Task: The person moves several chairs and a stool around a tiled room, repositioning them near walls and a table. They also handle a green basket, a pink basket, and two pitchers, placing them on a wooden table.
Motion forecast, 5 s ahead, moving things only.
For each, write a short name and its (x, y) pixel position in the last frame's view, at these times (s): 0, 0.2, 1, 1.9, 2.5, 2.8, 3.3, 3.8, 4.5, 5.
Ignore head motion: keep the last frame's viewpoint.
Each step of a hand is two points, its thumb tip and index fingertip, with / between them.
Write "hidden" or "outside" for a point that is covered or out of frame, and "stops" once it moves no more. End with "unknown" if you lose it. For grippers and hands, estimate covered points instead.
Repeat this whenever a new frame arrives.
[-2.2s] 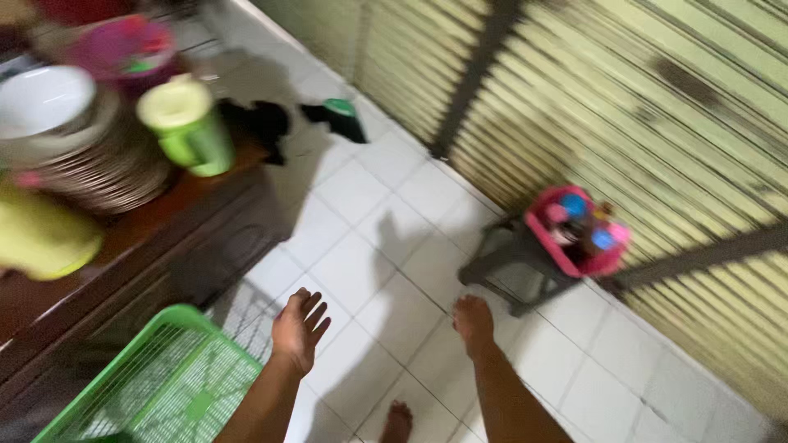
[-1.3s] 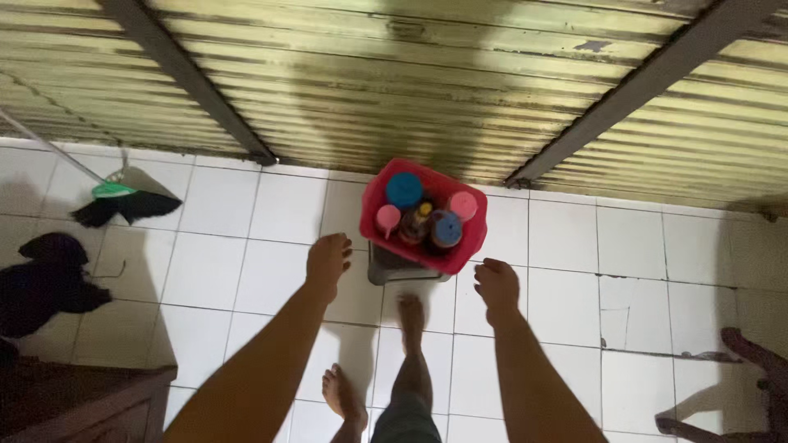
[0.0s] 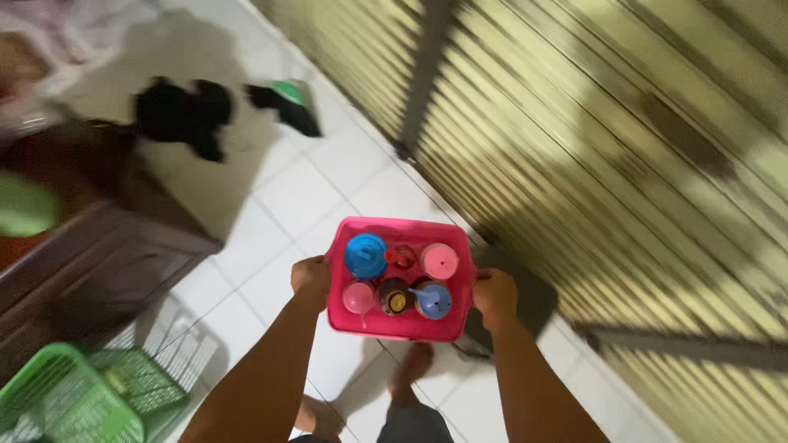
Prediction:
pink basket of condiment bottles: (399, 279) (316, 272) outside outside outside outside hidden hidden hidden hidden
left hand: (327, 259)/(331, 258) (228, 269)/(229, 275) outside outside outside outside outside outside outside outside
right hand: (466, 279)/(469, 277) (383, 252)/(383, 251) outside outside outside outside outside outside outside outside

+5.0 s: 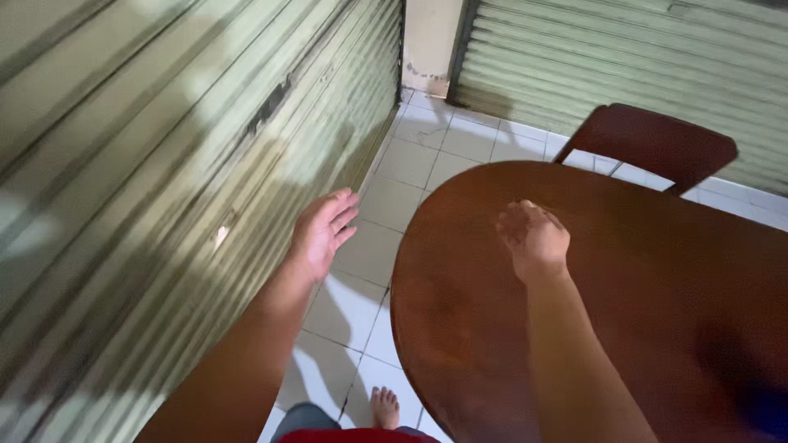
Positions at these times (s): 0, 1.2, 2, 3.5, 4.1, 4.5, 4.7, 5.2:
dark wooden slatted chair: (649, 150) (556, 121) (568, 127) (556, 55) (593, 70) (632, 90) (657, 93) (710, 112)
left hand: (337, 194)/(347, 187) outside (626, 45)/(643, 52) (552, 2)/(560, 4) (593, 13)/(596, 13) (636, 25)/(640, 25) (658, 30)/(660, 33) (721, 50)/(725, 52)
right hand: (530, 203)/(522, 201) (572, 43)/(577, 59) (590, 57)/(595, 65) outside (583, 5)/(594, 15) (640, 44)/(637, 48) (670, 53)/(664, 57) (732, 66)/(727, 71)

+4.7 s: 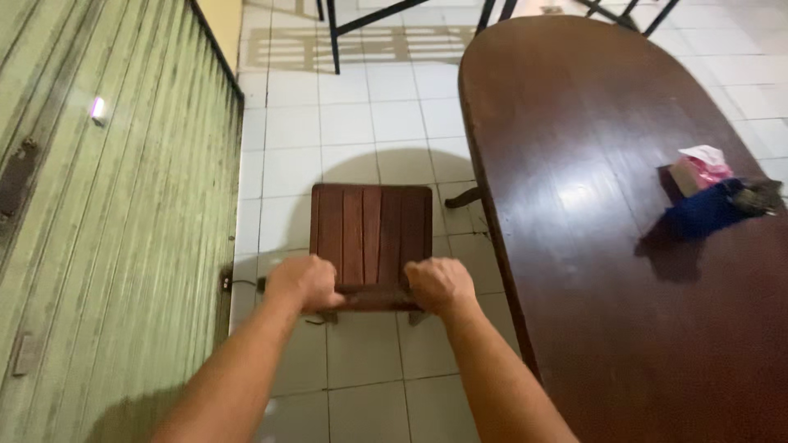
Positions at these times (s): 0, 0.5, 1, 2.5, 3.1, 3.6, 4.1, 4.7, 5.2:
dark wooden slatted chair: (369, 252) (343, 156) (334, 88) outside outside outside outside outside outside
left hand: (338, 300)/(320, 289) (314, 184)/(298, 174) (310, 116)/(300, 109) outside outside outside outside outside outside
right hand: (418, 277)/(421, 282) (380, 177)/(383, 181) (367, 111)/(371, 115) (432, 5)/(430, 9) outside outside outside outside outside

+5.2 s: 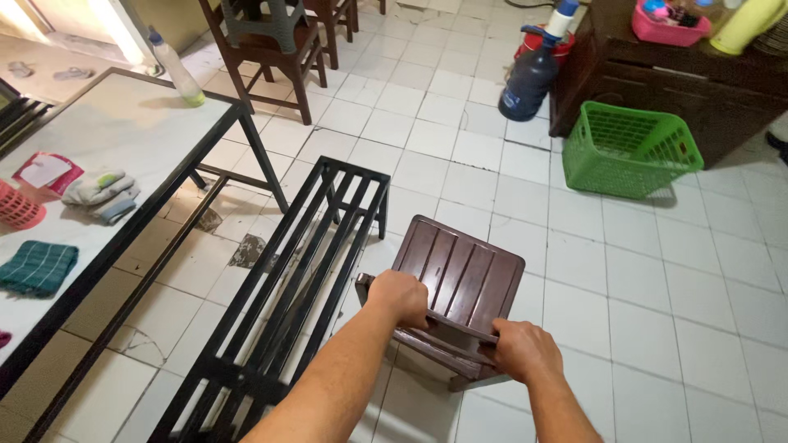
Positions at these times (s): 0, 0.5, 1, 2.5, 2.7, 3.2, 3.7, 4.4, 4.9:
dark wooden slatted chair: (449, 293) (479, 181) (483, 101) outside outside outside outside outside outside
left hand: (423, 327)/(410, 309) (458, 208)/(443, 197) (469, 124)/(451, 121) outside outside outside outside outside outside
right hand: (484, 352)/(500, 343) (508, 215)/(512, 210) (512, 125)/(514, 122) outside outside outside outside outside outside

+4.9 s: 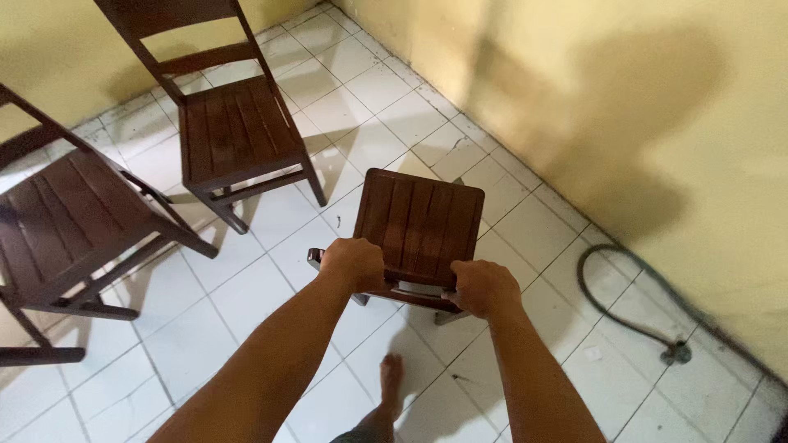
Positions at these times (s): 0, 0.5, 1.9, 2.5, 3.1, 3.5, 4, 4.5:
dark wooden slatted chair: (415, 240) (471, 142) (413, 114) (374, 125) (376, 129) (413, 99) outside outside
left hand: (385, 285)/(366, 277) (493, 188)/(484, 193) (474, 124)/(469, 124) (434, 92)/(413, 88) (440, 60)/(409, 68) (439, 90)/(426, 100) (292, 103)/(290, 125) (184, 63)/(193, 85)
right hand: (442, 296)/(461, 280) (546, 152)/(545, 155) (464, 89)/(460, 96) (413, 65)/(402, 63) (405, 48)/(401, 58) (441, 17)/(443, 28) (352, 6)/(343, 20) outside

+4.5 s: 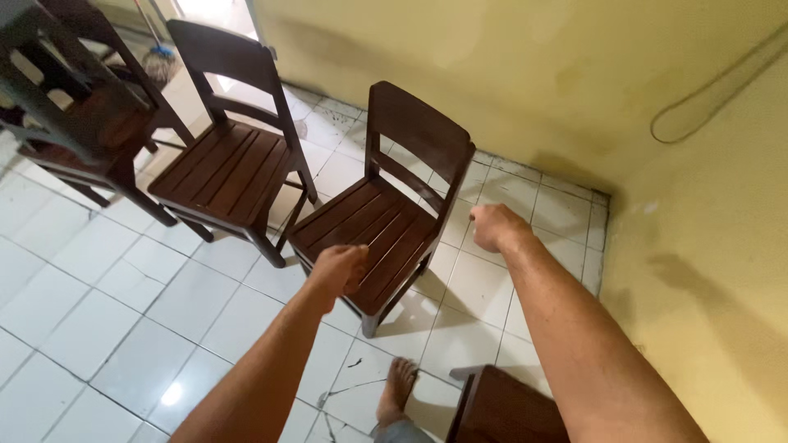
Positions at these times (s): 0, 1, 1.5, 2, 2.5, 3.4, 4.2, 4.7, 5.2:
dark wooden slatted chair: (372, 234) (358, 152) (309, 94) (318, 57) (333, 65) (342, 102) (384, 39) (474, 50) (474, 50)
left hand: (364, 247)/(363, 251) (420, 95)/(374, 98) (360, 51)/(323, 52) (347, 63)/(343, 67) (357, 121)/(367, 124) (384, 205)/(387, 208) (373, 208)/(373, 216) (387, 147)/(373, 171) (334, 59)/(315, 72)
right hand: (483, 230)/(472, 221) (395, 40)/(368, 40) (326, 20)/(316, 36) (333, 29)/(334, 38) (374, 90)/(366, 93) (412, 157)/(408, 159) (419, 175)/(406, 174) (330, 78)/(314, 80) outside

